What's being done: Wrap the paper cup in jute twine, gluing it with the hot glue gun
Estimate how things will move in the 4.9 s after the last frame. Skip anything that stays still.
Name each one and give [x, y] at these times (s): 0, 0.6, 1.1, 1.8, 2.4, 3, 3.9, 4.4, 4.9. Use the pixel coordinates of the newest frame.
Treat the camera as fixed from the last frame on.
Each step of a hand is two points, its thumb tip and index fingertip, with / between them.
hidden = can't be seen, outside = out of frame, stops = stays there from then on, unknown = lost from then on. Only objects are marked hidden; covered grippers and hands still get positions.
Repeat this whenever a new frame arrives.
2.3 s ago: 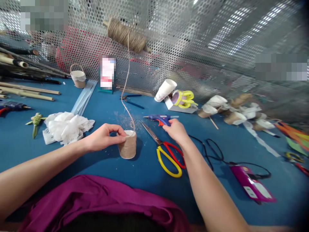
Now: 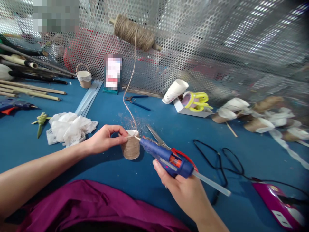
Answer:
blue hot glue gun: [168, 160] [167, 161] [171, 159] [171, 156] [170, 154] [170, 158] [171, 160] [171, 157] [169, 151]
right hand: [156, 165]/[153, 165] [154, 166]/[153, 167] [158, 162]/[159, 174] [159, 160]/[159, 169] [160, 158]/[163, 172] [158, 162]/[160, 175] [158, 163]/[153, 166] [159, 162]/[160, 171] [159, 155]/[160, 165]

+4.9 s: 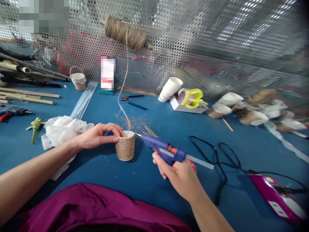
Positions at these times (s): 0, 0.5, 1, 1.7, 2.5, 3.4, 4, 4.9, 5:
twine-wrapped paper cup: [125, 146] [125, 148] [125, 151] [123, 156] [122, 160] [125, 163] [122, 158] [124, 160] [124, 161]
blue hot glue gun: [164, 150] [171, 118] [169, 120] [165, 124] stops
jute twine strand: [123, 86] [123, 86] [123, 86] [129, 93] [137, 91] stops
left hand: [120, 139]/[119, 142] [120, 141]/[119, 143] [120, 145]/[120, 146] [121, 144]/[120, 146] [121, 146]/[120, 149] [118, 147]/[119, 146] [129, 158]/[124, 155] [127, 154]/[120, 155] [127, 154]/[120, 155]
right hand: [154, 154]/[157, 164] [165, 118]/[166, 125] [142, 120]/[137, 124] [140, 140]/[143, 148] [140, 144]/[140, 149] [139, 147]/[136, 150] [133, 151]/[131, 155] [136, 149]/[131, 148] [136, 149]/[132, 150]

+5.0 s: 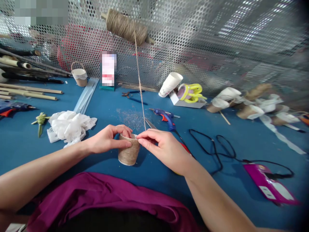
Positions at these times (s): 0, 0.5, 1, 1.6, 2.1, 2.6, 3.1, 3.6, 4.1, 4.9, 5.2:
twine-wrapped paper cup: [129, 151] [128, 148] [128, 147] [130, 154] [127, 136] stops
blue hot glue gun: [166, 117] [166, 117] [166, 117] [166, 116] [166, 116] [177, 120] [165, 145] [163, 147] [164, 146] [166, 146] [167, 145]
jute twine strand: [140, 84] [139, 84] [132, 84] [155, 78] [129, 83] stops
left hand: [131, 145]/[125, 145] [131, 145]/[128, 143] [130, 139]/[128, 141] [131, 141]/[127, 144] [125, 130]/[123, 132] stops
right hand: [139, 140]/[135, 141] [139, 141]/[138, 146] [144, 133]/[137, 131] [151, 101]/[147, 97] [166, 120]/[168, 119] [164, 127]/[165, 128] [153, 151]/[151, 153] [151, 151]/[150, 152] [152, 151]/[150, 154] [154, 151]/[153, 154] [155, 150]/[153, 152]

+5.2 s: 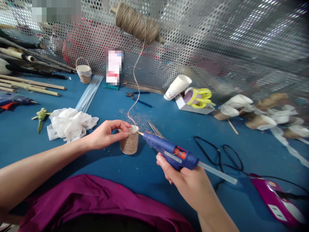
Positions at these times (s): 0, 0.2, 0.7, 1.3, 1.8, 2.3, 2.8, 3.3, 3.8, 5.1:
blue hot glue gun: [171, 153] [171, 154] [169, 155] [168, 155] [169, 154] [167, 156] [170, 153] [167, 157] [170, 153] [181, 142]
right hand: [159, 158]/[156, 159] [158, 158]/[154, 158] [156, 159]/[154, 162] [155, 160]/[151, 160] [157, 159]/[153, 159] [155, 161]/[151, 159] [158, 158]/[155, 158] [155, 162]/[151, 159] [158, 158]/[154, 158] [167, 146]/[164, 147]

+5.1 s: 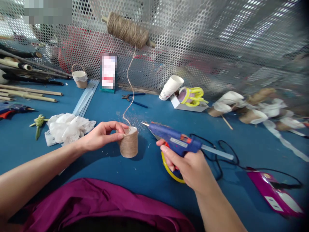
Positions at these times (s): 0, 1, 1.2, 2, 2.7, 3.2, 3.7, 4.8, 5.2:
twine-wrapped paper cup: [129, 143] [129, 151] [127, 153] [125, 151] [123, 159] [131, 144] [126, 145] [128, 153] [125, 149]
blue hot glue gun: [175, 140] [161, 118] [165, 122] stops
jute twine strand: [131, 86] [131, 86] [131, 86] [136, 88] [135, 88] [138, 87] [136, 87] [145, 86] [133, 88]
left hand: [125, 135]/[121, 138] [125, 139]/[122, 141] [125, 142]/[123, 143] [125, 138]/[122, 140] [124, 143]/[121, 144] [124, 140]/[127, 128] [130, 141]/[128, 142] [127, 140]/[124, 143] [127, 145]/[125, 146]
right hand: [161, 145]/[159, 146] [159, 118]/[158, 118] [136, 119]/[126, 123] [140, 137]/[141, 143] [137, 144]/[137, 148] [142, 138]/[140, 143] [134, 138]/[131, 141] [142, 135]/[136, 135] [131, 144]/[129, 148]

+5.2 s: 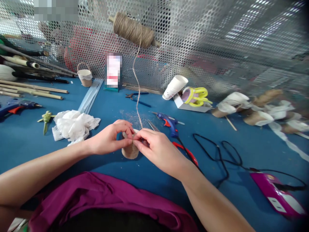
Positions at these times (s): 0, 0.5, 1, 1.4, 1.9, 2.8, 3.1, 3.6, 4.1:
twine-wrapped paper cup: [130, 146] [129, 147] [133, 131] [129, 127] [130, 130] [129, 127] [129, 126] [126, 123] [127, 125]
blue hot glue gun: [169, 122] [169, 122] [169, 122] [169, 122] [171, 121] [175, 113] stops
red and yellow scissors: [181, 149] [181, 149] [181, 149] [181, 149] [181, 149] [172, 147] [189, 140] [175, 142] [168, 142]
jute twine strand: [139, 86] [139, 85] [143, 82] [138, 79] stops
left hand: [132, 141]/[130, 142] [132, 141]/[132, 137] [134, 138]/[132, 119] [133, 134]/[136, 127] [134, 136]/[136, 129] [132, 134]/[136, 124] [128, 133]/[136, 125] [124, 129]/[134, 123] [127, 133]/[137, 122]
right hand: [136, 141]/[133, 144] [136, 139]/[136, 143] [142, 125]/[142, 128] [177, 134]/[177, 133] [172, 131]/[175, 128] [179, 160]/[173, 141] [177, 143]/[171, 134] [159, 152]/[164, 133] [156, 153]/[160, 137]

